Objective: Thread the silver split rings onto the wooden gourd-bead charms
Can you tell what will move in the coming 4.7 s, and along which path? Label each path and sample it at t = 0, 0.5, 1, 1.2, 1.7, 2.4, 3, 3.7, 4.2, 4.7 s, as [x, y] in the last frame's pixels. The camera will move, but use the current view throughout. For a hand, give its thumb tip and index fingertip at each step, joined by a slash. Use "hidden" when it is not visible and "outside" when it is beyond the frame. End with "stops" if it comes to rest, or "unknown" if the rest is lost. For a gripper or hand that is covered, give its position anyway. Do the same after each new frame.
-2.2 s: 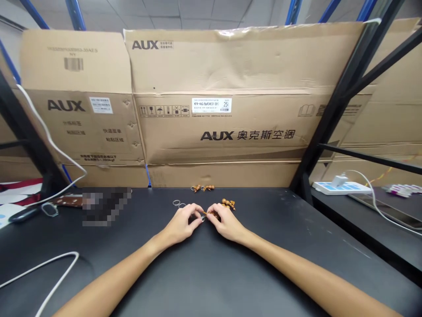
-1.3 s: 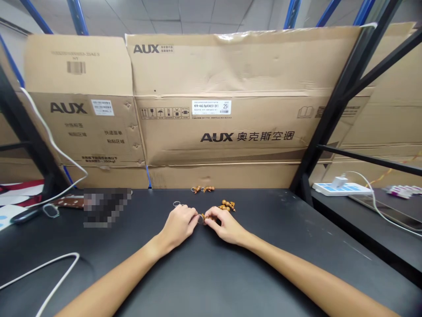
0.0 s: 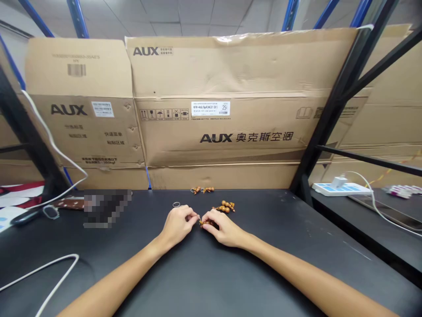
wooden gourd-bead charm: [204, 223] [206, 220] [214, 208] [215, 210] [218, 205] [217, 203] [217, 203] hidden hidden hidden
silver split ring: [198, 218] [196, 216] [183, 208] hidden hidden hidden hidden hidden hidden hidden
wooden gourd-bead charm: [209, 189] [209, 189] [209, 189] [209, 189] [209, 189] [209, 189] [203, 208] [210, 215] [208, 219] [207, 221]
silver split ring: [202, 190] [202, 190] [202, 190] [202, 190] [202, 190] [203, 203] [204, 217] [207, 218] [203, 222] [200, 223]
wooden gourd-bead charm: [197, 190] [197, 190] [197, 190] [197, 190] [197, 190] [196, 198] [196, 207] stops
silver split ring: [193, 190] [193, 190] [193, 190] [193, 190] [193, 190] [191, 199] [189, 207] hidden hidden hidden
left hand: [196, 216]/[197, 220] [195, 214]/[194, 220] [182, 207]/[184, 203] [187, 212]/[188, 204] [180, 205]/[182, 204] [211, 197]/[205, 190] [203, 228]/[207, 217] [201, 227]/[206, 217] [203, 227]/[201, 228] [202, 225]/[201, 228]
right hand: [205, 225]/[204, 226] [207, 220]/[206, 221] [212, 211]/[212, 205] [211, 215]/[211, 205] [218, 208]/[217, 208] [221, 206]/[218, 205] [217, 208]/[212, 201] [219, 217]/[203, 209] [212, 218]/[209, 220] [206, 223]/[211, 226]

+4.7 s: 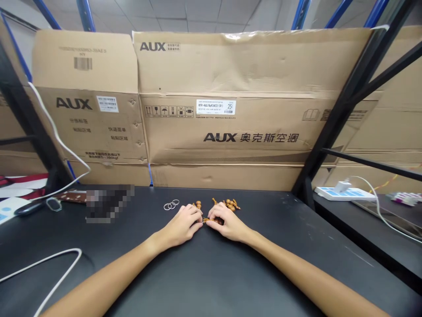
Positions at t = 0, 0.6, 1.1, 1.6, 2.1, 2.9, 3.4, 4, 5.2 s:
wooden gourd-bead charm: [209, 220] [209, 221] [208, 220] [208, 218] [210, 217] [218, 210] hidden hidden hidden
silver split ring: [202, 221] [203, 221] [203, 221] [203, 221] [202, 220] [188, 212] [180, 207] stops
wooden gourd-bead charm: [198, 205] [198, 205] [198, 205] [198, 205] [198, 205] [198, 205] [202, 207] [205, 216] [206, 217]
silver split ring: hidden hidden hidden hidden hidden [192, 208] [200, 214] [202, 223] [201, 223]
left hand: [203, 223]/[202, 227] [204, 223]/[203, 226] [204, 224]/[203, 226] [204, 224]/[203, 226] [204, 223]/[204, 226] [189, 208]/[188, 212] [200, 222]/[202, 222] [203, 228]/[200, 227] [201, 215]/[201, 223]
right hand: [208, 221]/[212, 225] [208, 220]/[208, 225] [208, 220]/[208, 224] [209, 219]/[209, 224] [211, 216]/[211, 222] [215, 211]/[217, 214] [211, 217]/[205, 211] [210, 224]/[209, 226] [208, 224]/[207, 225]

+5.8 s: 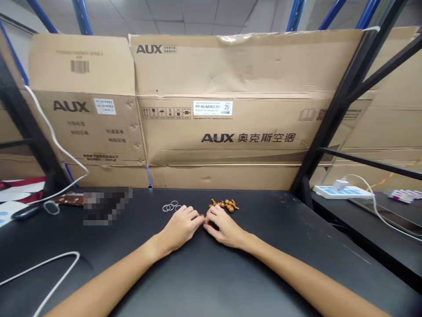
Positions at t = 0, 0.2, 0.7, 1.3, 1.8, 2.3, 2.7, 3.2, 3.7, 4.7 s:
silver split ring: [200, 223] [200, 223] [200, 223] [199, 221] [200, 220] [200, 219] [201, 219] [182, 209] [178, 207] hidden
left hand: [201, 221]/[201, 223] [200, 221]/[196, 225] [198, 219]/[200, 221] [198, 219]/[200, 219] [198, 217]/[194, 223] [200, 221]/[196, 226] [201, 217]/[200, 223] [183, 206]/[179, 212] [184, 208]/[182, 201] [178, 204]/[180, 200]
right hand: [205, 224]/[207, 227] [205, 224]/[207, 228] [205, 226]/[206, 229] [205, 226]/[207, 228] [205, 226]/[208, 228] [205, 225]/[208, 229] [205, 227]/[207, 229] [205, 227]/[208, 229] [207, 222]/[210, 223] [218, 207]/[213, 203]

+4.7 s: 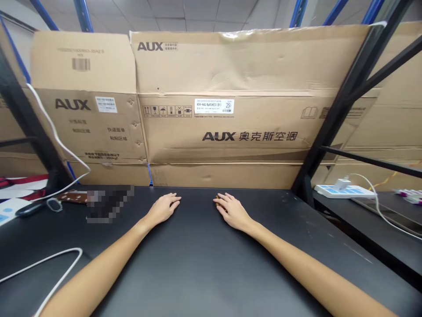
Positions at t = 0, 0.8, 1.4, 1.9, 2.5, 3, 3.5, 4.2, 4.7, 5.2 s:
silver split ring: hidden [174, 201] [174, 201] [174, 201] [174, 201] hidden hidden hidden [193, 209] [197, 213]
left hand: [179, 202]/[181, 198] [201, 226]/[199, 205] [201, 227]/[200, 206] [201, 226]/[200, 206] [202, 226]/[200, 206] [202, 223]/[198, 206] [202, 224]/[199, 206] [201, 221]/[196, 204] [197, 218]/[196, 209] [195, 214]/[200, 213]
right hand: [219, 205]/[214, 201] [203, 229]/[201, 210] [203, 230]/[201, 209] [203, 236]/[201, 211] [205, 226]/[203, 211] [208, 220]/[208, 212] [208, 220]/[208, 213] [209, 218]/[211, 211] [216, 220]/[214, 213] [215, 217]/[209, 209]

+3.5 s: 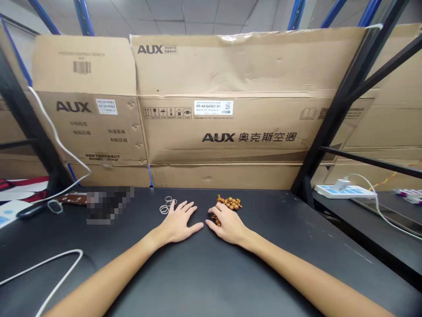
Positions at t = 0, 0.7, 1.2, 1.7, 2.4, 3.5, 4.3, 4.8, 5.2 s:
wooden gourd-bead charm: [217, 220] [217, 218] [215, 219] [210, 214] [210, 218] [209, 219] [212, 214] stops
silver split ring: hidden hidden [193, 210] [197, 214] [197, 215] [202, 215] stops
left hand: [202, 225]/[199, 207] [201, 222]/[196, 205] [197, 218]/[196, 210] [195, 215]/[200, 214] [196, 216]/[196, 220] [201, 217]/[204, 221] stops
right hand: [208, 221]/[209, 214] [209, 219]/[211, 212] [216, 221]/[214, 214] [215, 218]/[209, 210] [216, 219]/[210, 218] [209, 221]/[205, 221] [211, 213]/[208, 213] stops

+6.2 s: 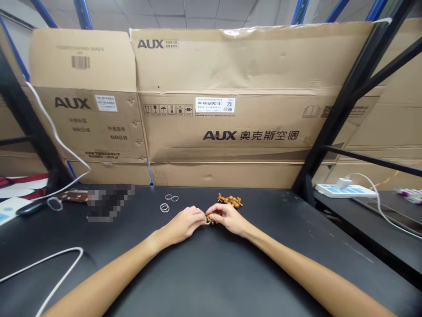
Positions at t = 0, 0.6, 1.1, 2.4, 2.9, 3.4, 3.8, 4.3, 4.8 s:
left hand: [205, 221]/[208, 227] [204, 220]/[208, 225] [204, 219]/[206, 226] [206, 224]/[199, 224] [203, 226]/[209, 223] [202, 223]/[208, 223] [203, 226]/[211, 225] [203, 224]/[207, 227] [202, 223]/[203, 226]

